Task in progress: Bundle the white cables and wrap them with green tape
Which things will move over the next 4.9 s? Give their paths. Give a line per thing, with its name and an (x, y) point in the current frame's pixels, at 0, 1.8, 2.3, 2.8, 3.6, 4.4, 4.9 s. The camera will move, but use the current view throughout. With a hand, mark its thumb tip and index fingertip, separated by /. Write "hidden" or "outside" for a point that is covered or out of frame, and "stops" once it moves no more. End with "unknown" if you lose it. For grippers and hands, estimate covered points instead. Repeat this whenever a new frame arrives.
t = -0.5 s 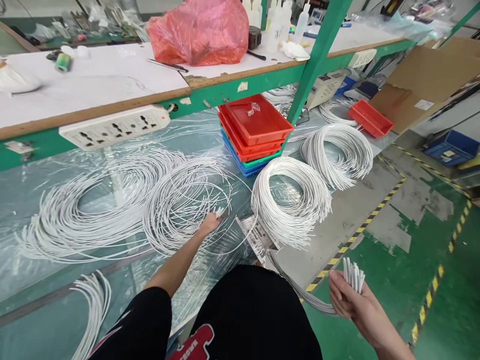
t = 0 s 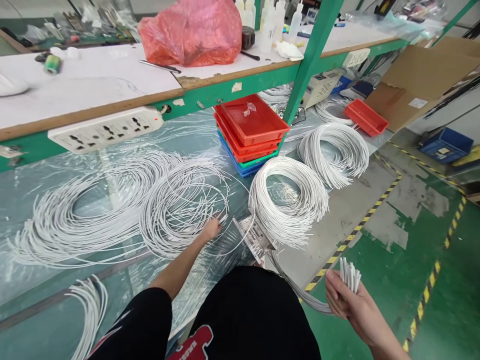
thick bundle of white cables: (348, 282) (335, 275) (335, 274) (335, 273) (272, 242) (280, 237) (289, 234)
small bunch of white cables: (221, 219) hidden (222, 219) (226, 224) (233, 235) (246, 239) (258, 241)
right hand: (325, 269)/(335, 296) (315, 263)/(327, 289) (315, 264)/(327, 288) (315, 264)/(326, 288) (249, 244)/(245, 237) (257, 236)/(255, 235) (266, 232)/(264, 231)

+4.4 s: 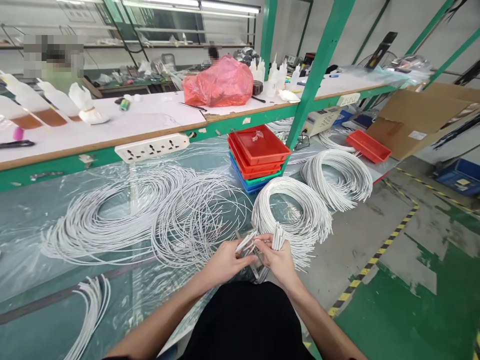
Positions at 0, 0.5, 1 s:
small bunch of white cables: (246, 244) (256, 247) (243, 229)
left hand: (258, 257)/(255, 253) (254, 245)/(253, 253) (258, 229)/(242, 247)
right hand: (255, 239)/(254, 241) (262, 236)/(262, 238) (267, 227)/(260, 232)

